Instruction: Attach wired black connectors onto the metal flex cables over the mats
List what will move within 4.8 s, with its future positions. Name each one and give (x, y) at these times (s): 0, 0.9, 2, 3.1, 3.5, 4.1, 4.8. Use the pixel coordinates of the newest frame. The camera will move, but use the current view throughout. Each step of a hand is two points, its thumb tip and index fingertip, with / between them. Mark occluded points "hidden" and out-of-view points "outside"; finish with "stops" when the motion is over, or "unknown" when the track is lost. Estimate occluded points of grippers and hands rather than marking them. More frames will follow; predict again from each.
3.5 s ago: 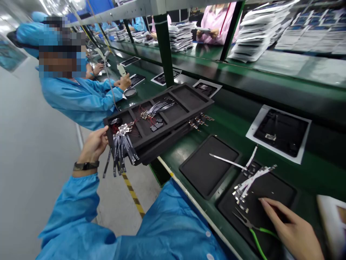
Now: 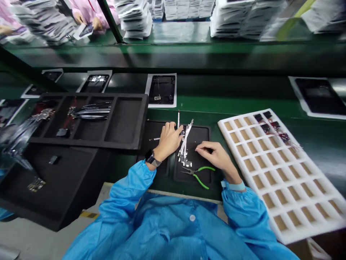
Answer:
flex cable with small circuit board: (158, 139) (189, 159) (206, 136) (193, 142) (194, 142) (193, 140) (194, 143)
left hand: (182, 135)/(183, 127) (181, 140)/(184, 137) (182, 138)/(178, 137) (189, 149)/(189, 148) (190, 150)/(189, 148) (189, 151)/(188, 150) (190, 154)/(189, 152)
right hand: (197, 150)/(197, 153) (197, 145)/(196, 148) (242, 138)/(240, 140) (190, 153)/(189, 156) (190, 152)/(189, 157) (189, 154)/(189, 156) (188, 156)/(189, 159)

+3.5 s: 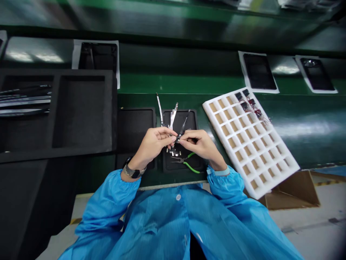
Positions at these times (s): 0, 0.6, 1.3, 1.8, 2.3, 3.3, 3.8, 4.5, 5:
flex cable with small circuit board: (182, 129) (181, 126) (183, 130) (183, 131) (180, 132) (127, 133) (126, 134) stops
flex cable with small circuit board: (160, 111) (160, 111) (160, 111) (160, 111) (160, 111) (160, 111) (160, 111) (155, 110) (155, 127)
left hand: (179, 139)/(177, 137) (177, 140)/(177, 138) (180, 143)/(178, 140) (181, 144)/(177, 141) (178, 145)/(175, 142) (144, 157)/(147, 150) (143, 157)/(147, 151) (168, 125)/(164, 128) (154, 125)/(145, 107)
right hand: (179, 141)/(179, 145) (178, 143)/(178, 145) (178, 145)/(179, 147) (177, 146)/(179, 148) (177, 149)/(176, 147) (190, 131)/(189, 125) (184, 132)/(184, 131) (190, 130)/(188, 132) (185, 137)/(182, 137)

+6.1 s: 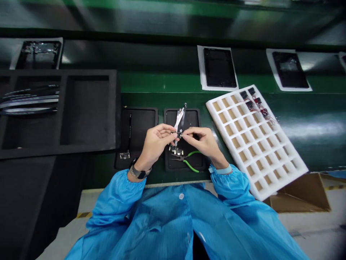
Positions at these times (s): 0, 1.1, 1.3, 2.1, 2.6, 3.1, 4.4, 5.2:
flex cable with small circuit board: (182, 123) (182, 123) (181, 123) (180, 125) (184, 131) (186, 132) (112, 159) hidden
left hand: (180, 134)/(176, 131) (180, 137)/(175, 135) (180, 137)/(176, 135) (179, 140)/(177, 139) (182, 145)/(177, 142) (181, 146)/(178, 143) (119, 154)/(122, 154) outside
right hand: (182, 136)/(181, 139) (182, 136)/(182, 139) (182, 137)/(181, 140) (181, 142)/(181, 145) (182, 146)/(182, 148) (181, 148)/(183, 150) (143, 159)/(140, 153) (160, 161)/(158, 156)

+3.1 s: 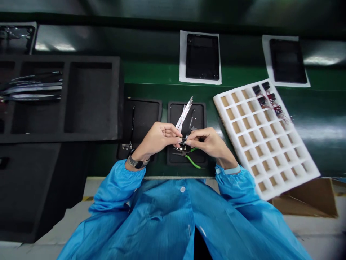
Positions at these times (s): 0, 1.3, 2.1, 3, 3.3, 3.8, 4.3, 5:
flex cable with small circuit board: (190, 126) (116, 149) hidden outside outside hidden hidden hidden
left hand: (184, 141)/(181, 138) (122, 146)/(125, 146) outside outside outside outside outside outside
right hand: (184, 143)/(185, 145) (145, 152)/(142, 146) (162, 155)/(159, 150) (168, 153)/(165, 150) (169, 154)/(166, 151) (182, 160)/(178, 150) (187, 158)/(184, 150) (193, 153)/(190, 146)

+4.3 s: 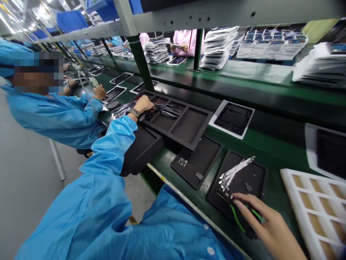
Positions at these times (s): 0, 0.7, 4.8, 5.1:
flex cable with wired black connector: hidden (157, 104) (185, 98) (221, 109)
left hand: (154, 109)/(152, 106) (148, 98)/(147, 98) (172, 91)/(166, 93) (221, 103)/(217, 102)
right hand: (237, 206)/(232, 199) (245, 207)/(239, 201) (264, 212)/(257, 206) (272, 213)/(258, 209)

